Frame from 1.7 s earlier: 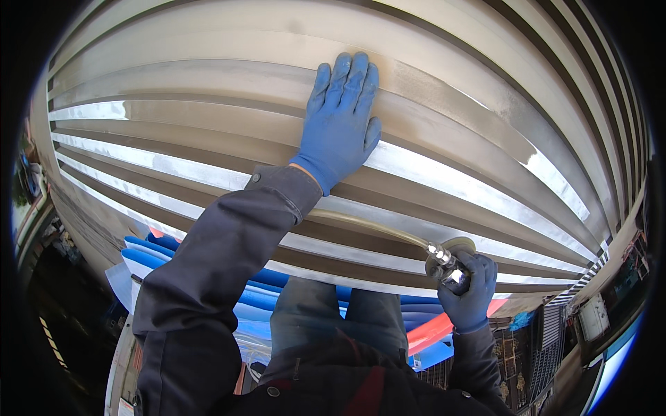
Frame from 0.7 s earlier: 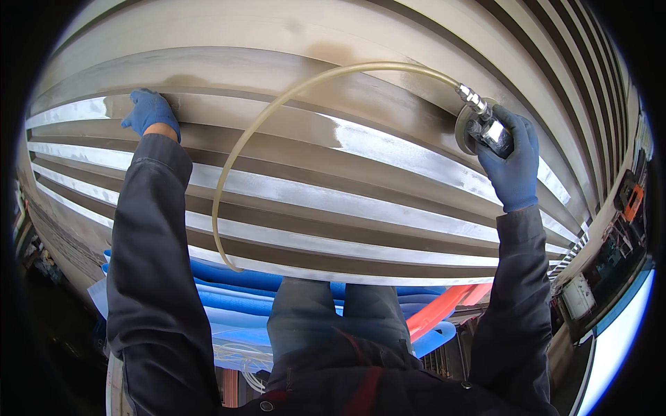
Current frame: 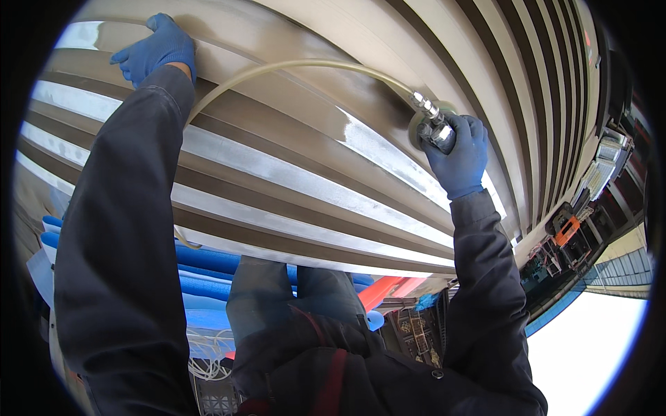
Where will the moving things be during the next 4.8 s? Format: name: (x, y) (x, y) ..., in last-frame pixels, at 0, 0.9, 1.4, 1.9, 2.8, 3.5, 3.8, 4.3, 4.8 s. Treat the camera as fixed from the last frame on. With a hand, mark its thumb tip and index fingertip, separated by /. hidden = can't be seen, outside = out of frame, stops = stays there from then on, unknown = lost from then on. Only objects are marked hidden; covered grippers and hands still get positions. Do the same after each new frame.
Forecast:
pneumatic disc sander with air hose: (435, 129) (432, 113) (434, 101) (431, 92) (427, 100) (451, 114) (431, 103) (422, 94) (415, 86)
right hand: (429, 140)/(446, 119) (420, 120)/(436, 95) (421, 111)/(439, 85) (422, 108)/(440, 82) (422, 114)/(438, 88) (437, 121)/(453, 98) (428, 115)/(444, 93) (418, 108)/(436, 86) (415, 103)/(431, 78)

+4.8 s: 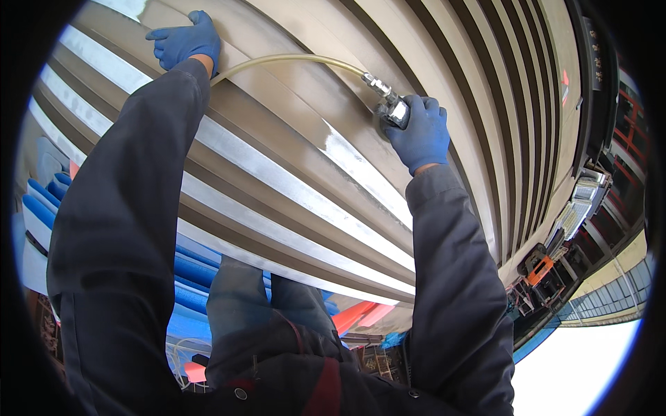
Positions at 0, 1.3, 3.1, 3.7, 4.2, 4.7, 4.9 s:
pneumatic disc sander with air hose: (392, 113) (413, 127) (427, 133) (431, 137) (429, 138) (444, 167) (414, 136)
left hand: (197, 12)/(147, 41) (175, 156)/(143, 163) (174, 156)/(144, 163) (176, 156)/(144, 162) (170, 153)/(142, 161) (245, 205)/(241, 185) (230, 171)/(224, 157)
right hand: (391, 127)/(406, 107) (407, 135)/(427, 120) (421, 142)/(435, 133) (425, 143)/(437, 132) (420, 141)/(436, 130) (436, 168)/(451, 158) (405, 138)/(424, 128)

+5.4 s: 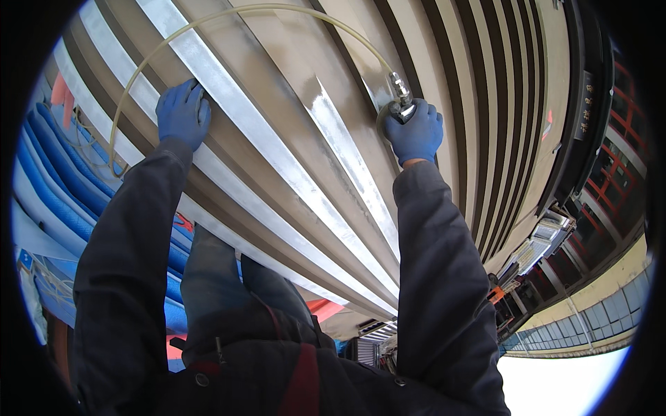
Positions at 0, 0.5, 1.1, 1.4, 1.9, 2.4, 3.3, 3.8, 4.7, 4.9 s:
pneumatic disc sander with air hose: (401, 110) (393, 109) (399, 122) (396, 107) (405, 125) (409, 135) (417, 171) (403, 127) (410, 133) (419, 161)
left hand: (203, 98)/(198, 85) (204, 100)/(201, 84) (207, 100)/(206, 85) (206, 101)/(206, 85) (205, 100)/(204, 86) (201, 100)/(200, 84) (204, 107)/(201, 94) (207, 104)/(207, 89) (233, 132)/(230, 115) (232, 132)/(229, 115)
right hand: (388, 112)/(410, 106) (385, 118)/(404, 107) (390, 125)/(408, 112) (389, 111)/(407, 99) (396, 128)/(414, 119) (401, 140)/(419, 130) (414, 172)/(426, 166) (399, 128)/(415, 121) (404, 133)/(421, 126) (413, 161)/(427, 153)

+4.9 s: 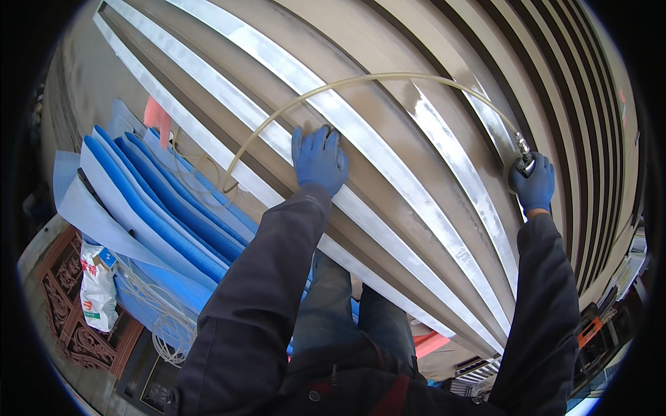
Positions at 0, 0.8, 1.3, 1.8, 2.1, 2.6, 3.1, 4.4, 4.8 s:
pneumatic disc sander with air hose: (523, 164) (534, 194) (527, 195) (522, 174) (516, 153) (503, 128) (520, 167) (521, 172) (528, 181)
left hand: (339, 149)/(334, 133) (328, 141)/(326, 128) (329, 141)/(329, 129) (331, 145)/(330, 131) (332, 144)/(333, 130) (334, 144)/(334, 132) (334, 144)/(334, 130) (327, 140)/(326, 127) (326, 141)/(325, 127)
right hand: (518, 165)/(530, 154) (527, 197)/(540, 184) (518, 201)/(532, 187) (512, 182)/(525, 167) (508, 163)/(520, 144) (496, 136)/(507, 117) (513, 170)/(524, 153) (516, 179)/(529, 166) (521, 182)/(534, 170)

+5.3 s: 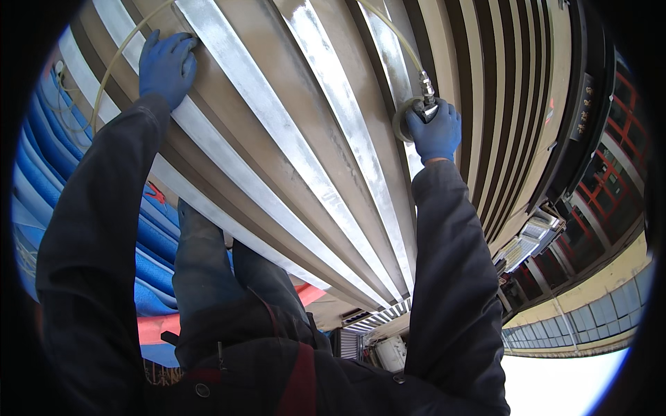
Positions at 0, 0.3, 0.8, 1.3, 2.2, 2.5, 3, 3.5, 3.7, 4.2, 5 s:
pneumatic disc sander with air hose: (419, 112) (426, 130) (425, 134) (425, 121) (397, 64) (394, 61) (397, 53) (409, 102) (410, 106) (411, 107) (411, 116)
right hand: (411, 112)/(431, 102) (417, 129)/(438, 120) (416, 135)/(437, 125) (414, 123)/(434, 112) (386, 68)/(407, 57) (386, 67)/(403, 52) (388, 59)/(405, 46) (398, 105)/(417, 92) (400, 109)/(418, 96) (400, 110)/(418, 98) (404, 120)/(421, 108)

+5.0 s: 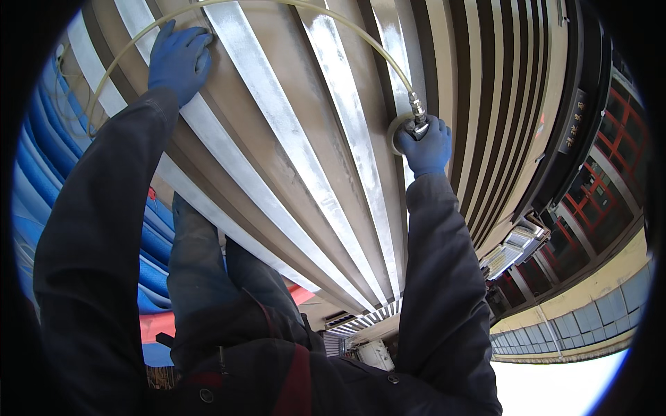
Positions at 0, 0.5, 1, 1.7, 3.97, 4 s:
pneumatic disc sander with air hose: (411, 128) (409, 126) (408, 127) (417, 167) (420, 78) (420, 77)
right hand: (404, 132)/(421, 121) (402, 132)/(420, 124) (400, 133)/(418, 123) (409, 170)/(426, 162) (412, 82)/(432, 75) (412, 77)/(431, 71)

